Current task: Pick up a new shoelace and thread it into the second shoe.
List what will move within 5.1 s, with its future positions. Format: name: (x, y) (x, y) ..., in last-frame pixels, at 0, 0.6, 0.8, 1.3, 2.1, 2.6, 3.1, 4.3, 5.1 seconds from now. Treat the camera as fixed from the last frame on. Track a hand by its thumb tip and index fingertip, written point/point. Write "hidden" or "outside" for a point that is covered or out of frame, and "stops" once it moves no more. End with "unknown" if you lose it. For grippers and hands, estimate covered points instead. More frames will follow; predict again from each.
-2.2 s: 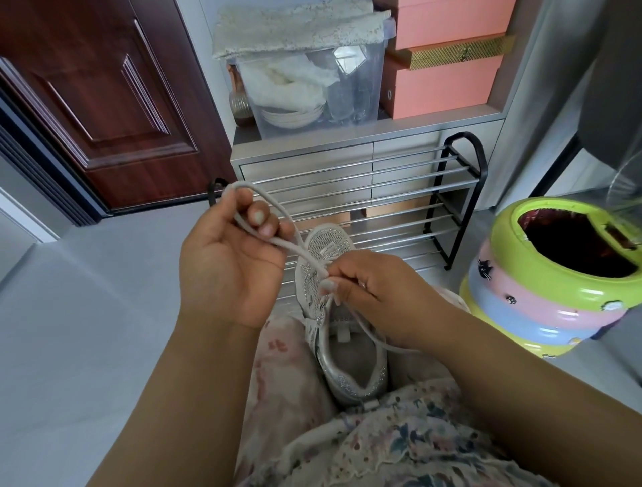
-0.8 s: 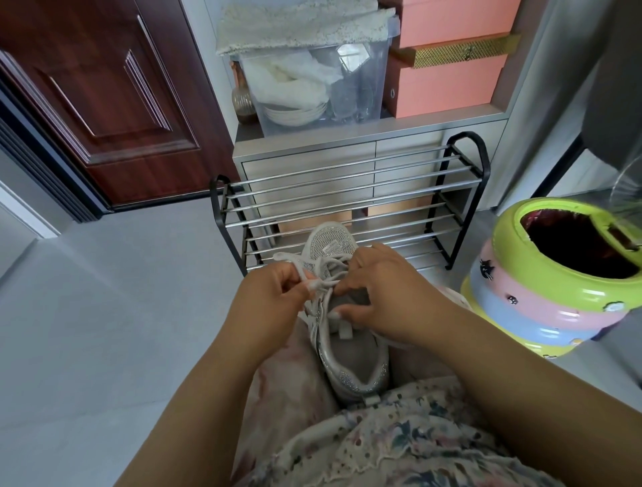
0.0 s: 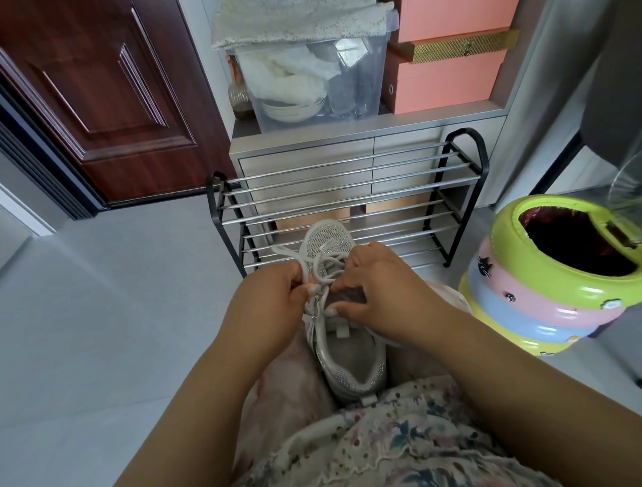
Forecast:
light grey shoelace: (318, 277) (322, 281) (321, 282) (322, 285) (328, 283) (338, 283) (329, 286) (343, 295) (335, 291)
left hand: (317, 277)/(307, 297) (333, 279)/(328, 291) (348, 303)/(330, 288) (319, 296)/(320, 291) (323, 294)/(325, 284) (316, 302)/(318, 287) (317, 300)/(316, 290) (313, 300)/(314, 289) (318, 296)/(315, 288)
right hand: (320, 309)/(326, 295) (332, 303)/(338, 303) (334, 298)/(329, 294) (320, 299)/(322, 295) (324, 276)/(327, 283) (397, 209)/(397, 225) (340, 291)/(341, 286) (361, 298)/(378, 321) (340, 317)/(351, 312)

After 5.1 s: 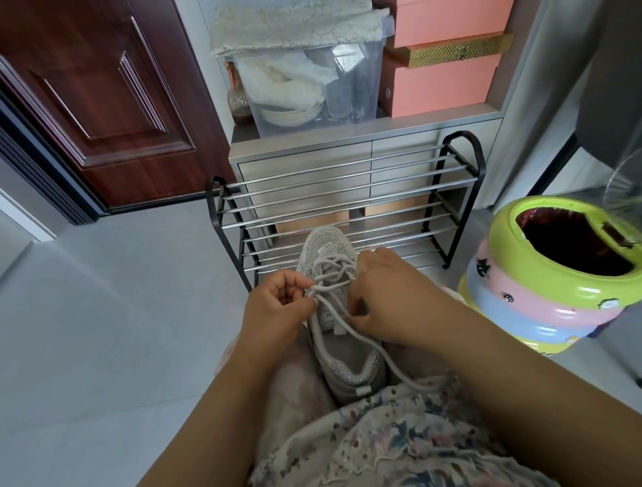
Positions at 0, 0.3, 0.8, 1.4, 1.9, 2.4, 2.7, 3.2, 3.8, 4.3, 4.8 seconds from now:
light grey sneaker: (337, 316) (337, 316) (343, 317) (343, 317) (356, 309) (356, 311) (356, 314) (354, 316) (354, 317) (353, 318) (341, 316)
light grey shoelace: (333, 293) (337, 286) (355, 280) (347, 266) (352, 276) (351, 277) (351, 277) (351, 277) (355, 283) (355, 283) (351, 293)
left hand: (316, 299)/(313, 290) (312, 299)/(311, 290) (358, 265)/(363, 287) (325, 229)/(337, 240) (350, 283)/(364, 294) (352, 284)/(362, 294) (335, 278)/(355, 285) (333, 276)/(354, 288) (350, 293)/(353, 309) (364, 286)/(350, 310) (354, 292)/(340, 320)
right hand: (339, 318)/(349, 314) (356, 258)/(360, 273) (368, 232)/(348, 237) (372, 249)/(365, 257) (368, 262)/(368, 261) (350, 277)/(358, 278) (354, 278)/(354, 277) (358, 299)/(357, 282) (367, 298)/(359, 277) stops

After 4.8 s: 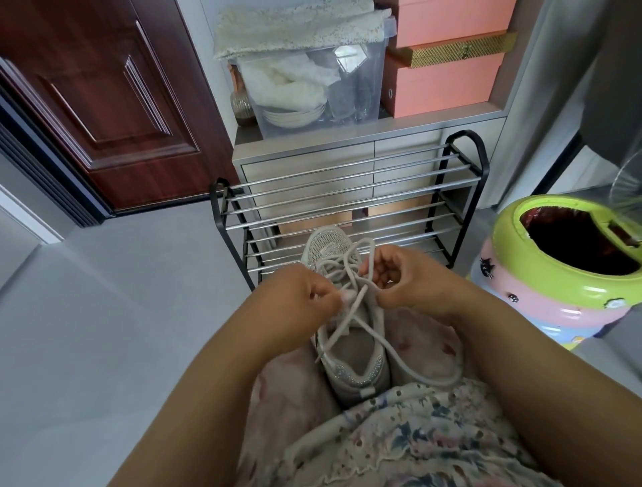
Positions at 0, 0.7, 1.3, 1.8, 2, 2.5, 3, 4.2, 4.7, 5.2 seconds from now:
light grey sneaker: (344, 316) (346, 317) (347, 323) (344, 315) (346, 316) (345, 330) (349, 326) stops
light grey shoelace: (354, 293) (358, 296) (355, 300) (348, 297) (349, 298) (349, 325) (352, 321) stops
left hand: (357, 292)/(343, 320) (360, 287)/(328, 320) (366, 295)/(336, 329) (341, 277)/(329, 289) (341, 300)/(323, 293) (336, 339)/(320, 336) (327, 289)/(317, 302) (326, 285)/(330, 302) (332, 287)/(327, 289) (345, 302)/(336, 316)
right hand: (372, 302)/(358, 278) (369, 303)/(358, 277) (366, 300)/(357, 277) (376, 302)/(363, 282) (379, 307)/(363, 285) (388, 344)/(375, 321) (365, 272)/(371, 271) (361, 287)/(368, 290) (359, 287)/(373, 276) (358, 299)/(363, 301)

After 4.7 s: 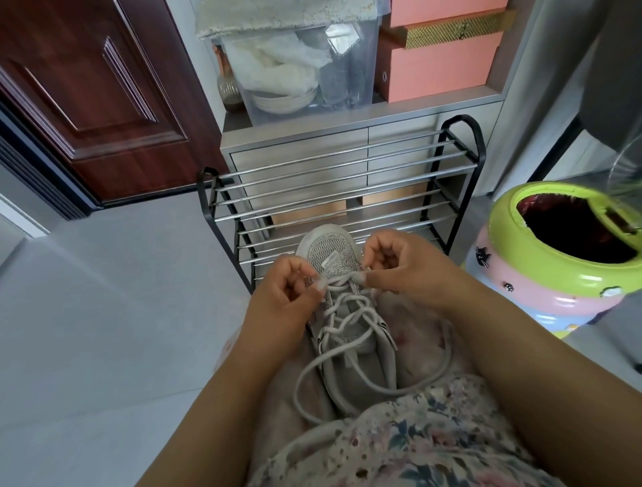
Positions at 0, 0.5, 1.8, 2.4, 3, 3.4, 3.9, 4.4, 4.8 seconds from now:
left hand: (324, 281)/(318, 283) (337, 297)/(328, 311) (331, 292)/(321, 305) (327, 293)/(321, 307) (352, 323)/(339, 319) (339, 314)/(329, 322) (341, 310)/(329, 319) (316, 315)/(304, 328) (335, 308)/(319, 318)
right hand: (352, 281)/(366, 270) (351, 293)/(356, 295) (351, 293)/(358, 290) (351, 289)/(359, 286) (342, 314)/(351, 302) (344, 316)/(350, 307) (348, 312)/(355, 304) (379, 305)/(389, 300) (353, 302)/(358, 300)

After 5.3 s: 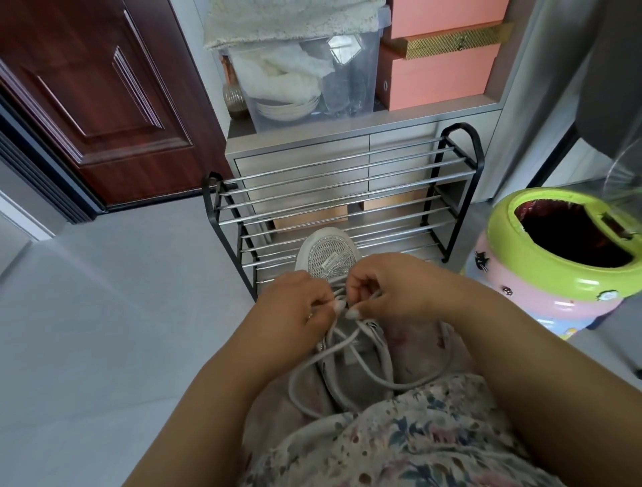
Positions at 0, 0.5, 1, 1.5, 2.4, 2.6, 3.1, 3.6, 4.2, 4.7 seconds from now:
light grey shoelace: (347, 317) (344, 314) (349, 317) (344, 334) (357, 324) (359, 323) (357, 318) (357, 322) (349, 325) (335, 324)
left hand: (342, 300)/(328, 319) (306, 297)/(300, 318) (343, 323)/(342, 324) (340, 330)/(349, 319) (367, 339)/(356, 338) (368, 335)/(363, 335) (368, 324)/(353, 338) (358, 364)/(351, 373) (341, 334)/(333, 319) (332, 329)/(327, 321)
right hand: (344, 313)/(350, 304) (358, 296)/(362, 296) (357, 311)/(358, 300) (360, 339)/(353, 337) (365, 341)/(349, 294) (367, 340)/(350, 291) (367, 334)/(349, 279) (374, 328)/(348, 283) (370, 332)/(344, 325) (339, 335)/(339, 330)

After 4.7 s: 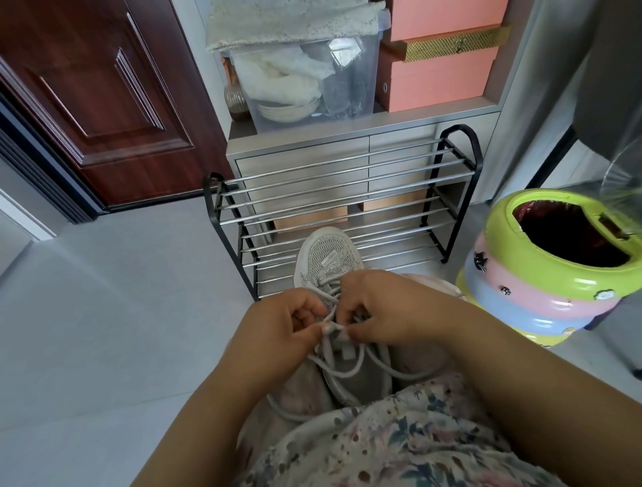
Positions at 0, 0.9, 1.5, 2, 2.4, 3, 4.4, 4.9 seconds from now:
light grey shoelace: (335, 321) (330, 322) (336, 325) (341, 328) (349, 327) (352, 326) (355, 285) (354, 278)
left hand: (331, 326)/(327, 318) (322, 321)/(314, 306) (322, 320)/(312, 307) (325, 323)/(319, 315) (331, 345)/(347, 327) (340, 339)/(357, 325) (340, 313)/(349, 332) (307, 266)/(315, 296)
right hand: (339, 332)/(339, 327) (343, 336)/(352, 333) (345, 344)/(357, 336) (353, 354)/(375, 357) (349, 325)/(363, 311) (365, 344)/(381, 326) (378, 259)/(372, 272) (393, 289)/(405, 313)

